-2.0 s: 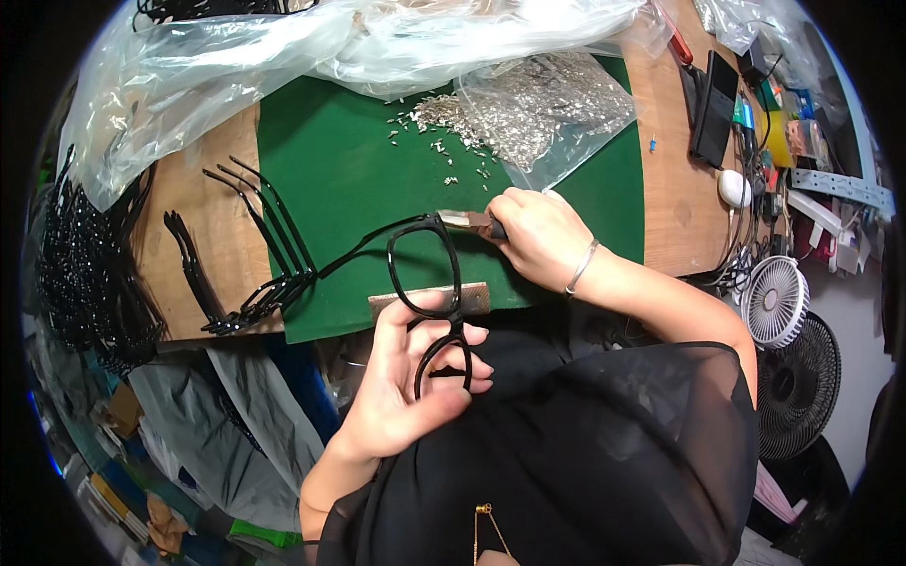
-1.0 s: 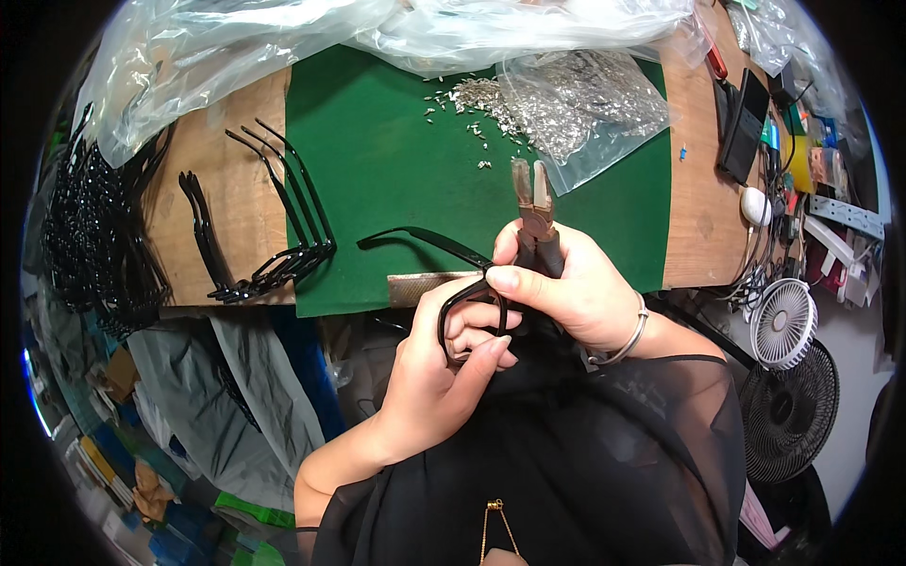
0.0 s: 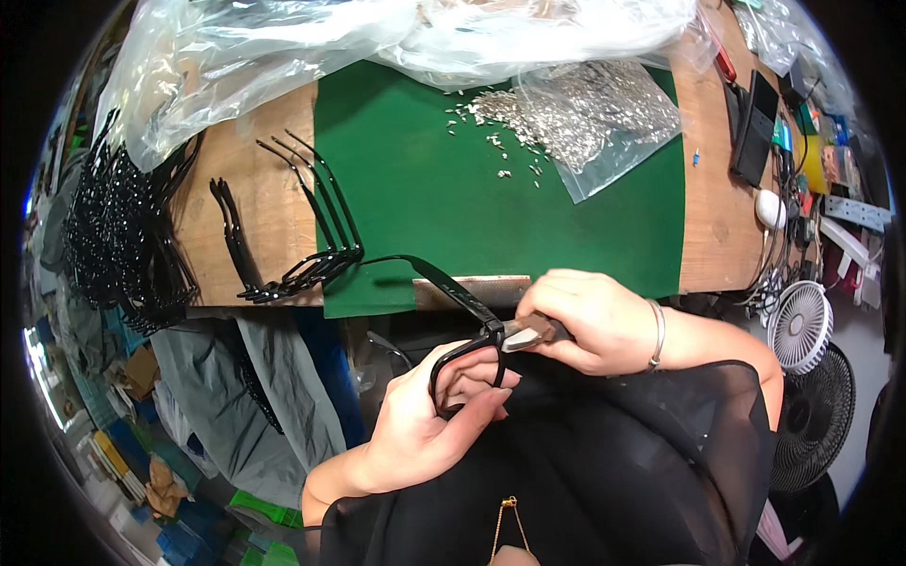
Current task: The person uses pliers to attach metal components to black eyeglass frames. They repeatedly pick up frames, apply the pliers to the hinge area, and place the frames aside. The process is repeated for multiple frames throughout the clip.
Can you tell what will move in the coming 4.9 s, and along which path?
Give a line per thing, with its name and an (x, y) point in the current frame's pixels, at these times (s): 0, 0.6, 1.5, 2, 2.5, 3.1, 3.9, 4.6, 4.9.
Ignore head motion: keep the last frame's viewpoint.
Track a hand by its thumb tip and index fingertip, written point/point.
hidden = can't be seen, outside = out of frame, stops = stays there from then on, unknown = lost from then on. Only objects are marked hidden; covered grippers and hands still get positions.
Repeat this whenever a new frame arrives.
metal pliers: (537, 331) (533, 331) (537, 299) (550, 239) (567, 238) (544, 249) (596, 232) (588, 277) (582, 274)
black eyeglass frame: (466, 354) (477, 364) (377, 273) (327, 250) hidden hidden hidden hidden hidden
black eyeglass frame: hidden hidden hidden hidden outside (256, 91) (497, 205) (499, 202) (490, 198)
left hand: (494, 399)/(492, 340) (493, 380)/(496, 353) (393, 298)/(388, 260) (342, 273)/(321, 225) outside (203, 224)/(245, 184) (534, 332)/(456, 212) (543, 321)/(456, 213) (536, 317)/(451, 216)
right hand: (535, 347)/(531, 323) (531, 341)/(535, 318) (524, 324)/(526, 291) (532, 267)/(541, 248) (555, 261)/(560, 243) (565, 263)/(555, 214) (569, 259)/(578, 252) (545, 313)/(541, 297) (536, 310)/(532, 288)

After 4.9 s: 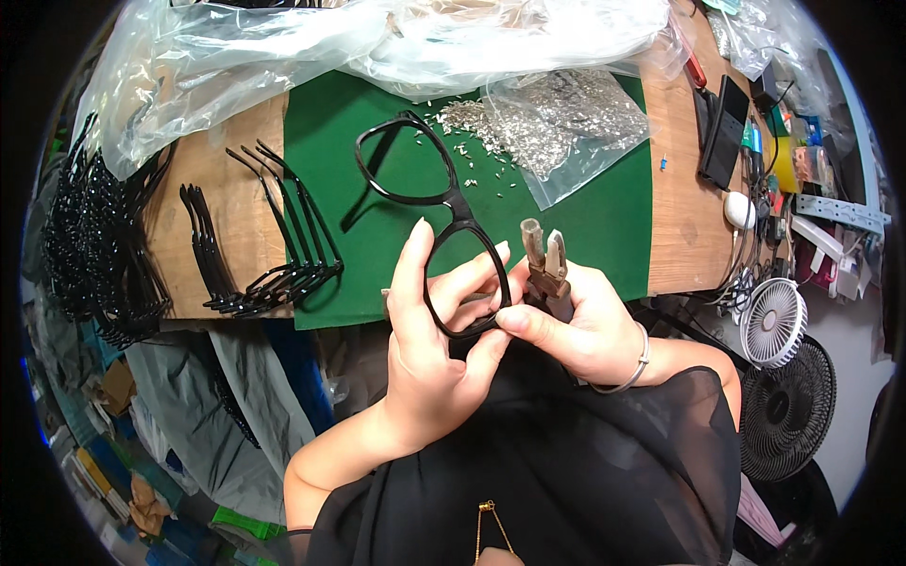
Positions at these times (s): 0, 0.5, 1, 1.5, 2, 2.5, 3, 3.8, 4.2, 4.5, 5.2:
metal pliers: (549, 280) (554, 274) (563, 294) (512, 330) (524, 320) (519, 309) (501, 182) (541, 260) (528, 246) (516, 339) (499, 341)
black eyeglass frame: (457, 207) (466, 210) (446, 214) (458, 219) (465, 205) (463, 204) (453, 293) (475, 300) (467, 313) (444, 357) (448, 374)
left hand: (505, 323)/(418, 226) (514, 323)/(428, 230) (495, 341)/(399, 228) (490, 339)/(413, 227) (499, 322)/(429, 210) (494, 320)/(429, 207) (470, 376)/(434, 303) (507, 333)/(478, 279) (497, 360)/(479, 292) (472, 402)/(472, 347) (468, 390)/(469, 358)
right hand: (504, 316)/(500, 295) (511, 322)/(509, 303) (526, 341)/(510, 305) (515, 352)/(529, 321) (520, 352)/(514, 331) (518, 347)/(529, 316) (514, 204)/(521, 192) (491, 278)/(498, 271) (485, 293)/(493, 277) (511, 358)/(503, 335) (498, 349)/(506, 324)

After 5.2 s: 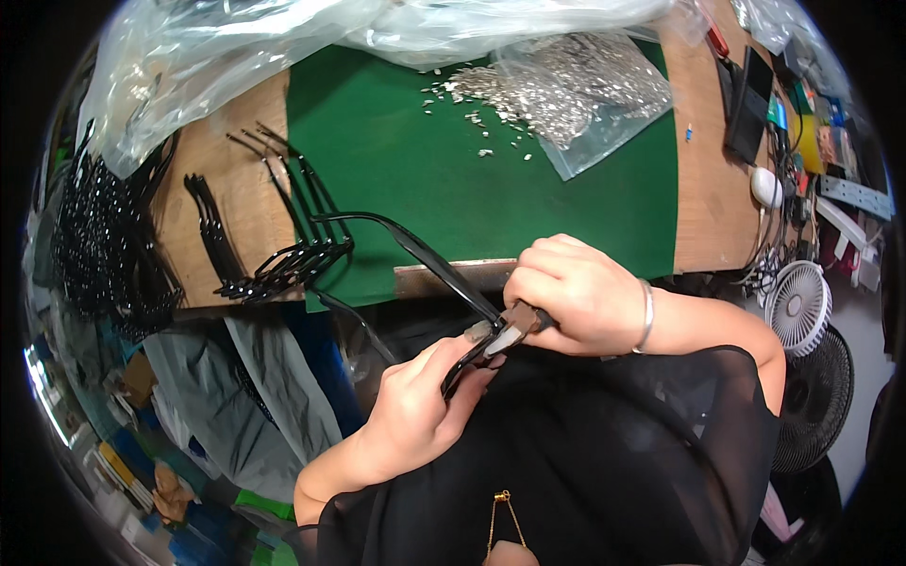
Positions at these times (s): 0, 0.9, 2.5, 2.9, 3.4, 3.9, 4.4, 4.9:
metal pliers: (520, 321) (527, 227) (506, 193) (518, 172) (485, 160) (543, 235) (530, 238) (511, 308)
stack of black eyeglass frames: (280, 265) (214, 291) hidden hidden hidden hidden hidden hidden
black eyeglass frame: hidden hidden hidden (355, 189) (376, 184) (403, 181) (430, 175) (422, 188)
left hand: (486, 374)/(487, 340) (222, 307)/(213, 270) outside (412, 290)/(349, 211) (459, 316)/(328, 198) (494, 281)/(378, 203) (498, 304)/(395, 192) (485, 324)/(376, 200)
right hand: (519, 329)/(527, 303) (512, 260)/(517, 235) (522, 205)/(510, 160) (530, 195)/(529, 162) (512, 174)/(511, 157) (496, 263)/(503, 256) (497, 301)/(479, 271) (513, 340)/(528, 305)

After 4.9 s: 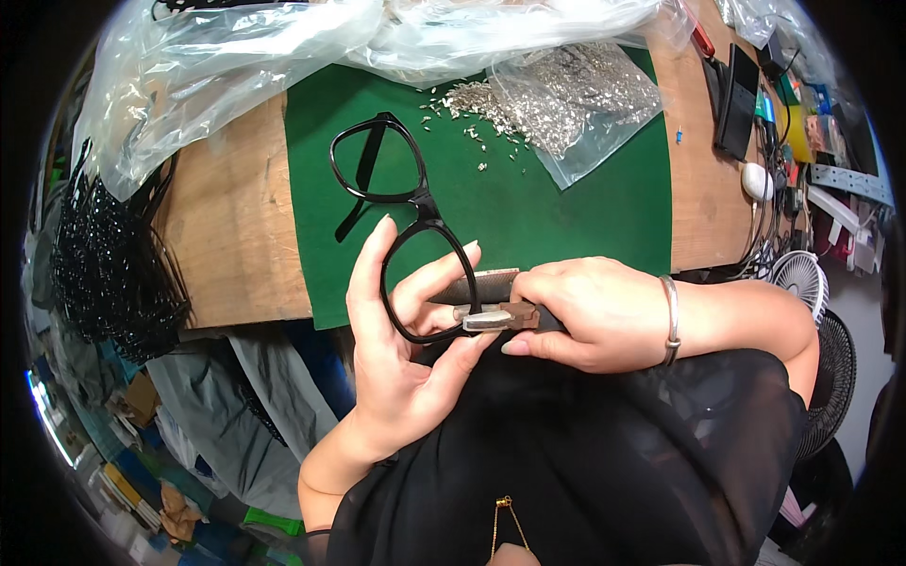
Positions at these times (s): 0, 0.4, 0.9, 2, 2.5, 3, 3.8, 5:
metal pliers: (515, 317) (510, 292) (509, 238) (522, 220) (521, 321) (516, 326) (509, 264) (507, 249)
black eyeglass frame: (426, 209) (430, 204) (418, 264) (468, 289) (442, 352) (468, 365) (287, 277) (287, 277)
left hand: (492, 335)/(382, 221) (471, 317)/(383, 215) (459, 350)/(394, 273) (508, 329)/(473, 273) (485, 390)/(469, 334) (481, 379)/(482, 344) (329, 143)/(323, 98) (105, 91)/(166, 32)
right hand: (519, 348)/(531, 313) (521, 319)/(531, 289) (527, 242)/(517, 197) (480, 257)/(489, 249) (518, 334)/(512, 310) (509, 318)/(520, 303) (508, 283)/(513, 260) (530, 260)/(517, 213)

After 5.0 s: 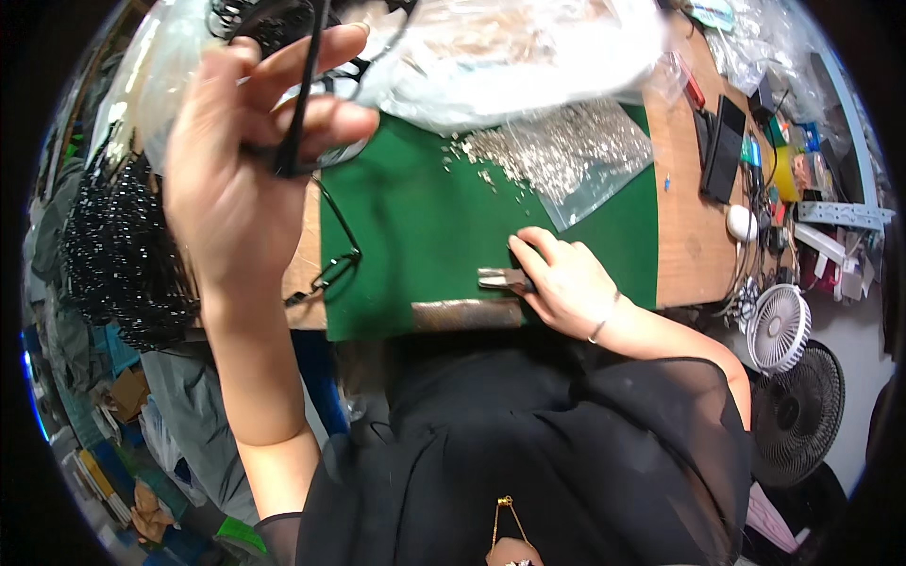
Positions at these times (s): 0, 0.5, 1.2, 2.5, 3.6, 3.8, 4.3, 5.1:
metal pliers: (511, 280) (517, 231) (584, 284) (531, 343) (497, 248) (495, 250) (538, 268) (527, 344)
black eyeglass frame: (294, 85) (449, 240) (500, 218) (494, 239) (480, 312) (459, 323) (499, 313) (463, 361)
left hand: (209, 68)/(274, 37) (482, 378)/(352, 253) (532, 317)/(466, 228) (508, 353)/(440, 246) (461, 407)/(461, 322) (468, 361)/(468, 355) (513, 357)/(494, 305) (489, 401)/(485, 352)
right hand: (531, 292)/(522, 249) (523, 245)/(530, 233) (541, 304)/(548, 295) (528, 370)/(542, 346) (515, 264)/(519, 249) (514, 266)/(517, 251) (505, 295)/(513, 288) (524, 352)/(522, 333)

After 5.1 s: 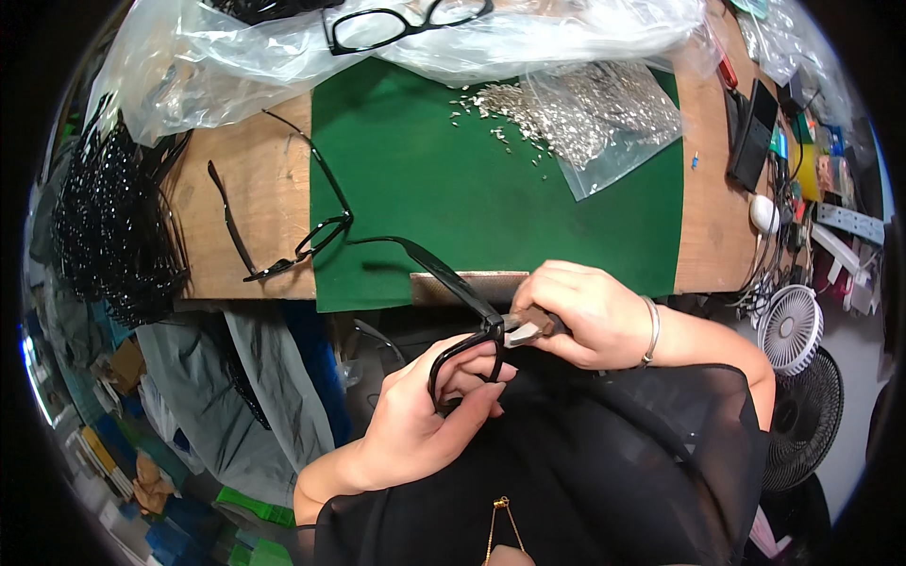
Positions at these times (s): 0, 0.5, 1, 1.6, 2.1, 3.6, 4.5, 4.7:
metal pliers: (535, 325) (529, 326) (522, 287) (540, 262) (536, 234) (576, 249) (530, 317) (560, 271)
black eyeglass frame: (463, 351) (475, 359) (314, 232) (296, 244) stops
black eyeglass frame: (416, 27) (416, 27) (413, 31) (409, 35) (429, 216) (495, 178) (483, 204) (455, 256)
left hand: (490, 390)/(488, 335) (484, 375)/(495, 332) (335, 242)/(326, 204) (355, 27)/(350, 16) (457, 349)/(371, 237) (542, 306)/(455, 188) (511, 332)/(447, 207) (490, 389)/(414, 245)
right hand: (532, 335)/(530, 313) (524, 329)/(536, 304) (510, 309)/(520, 278) (546, 277)/(547, 259) (560, 242)/(552, 192) (539, 290)/(532, 275) (531, 349)/(547, 315) (549, 301)/(559, 267)

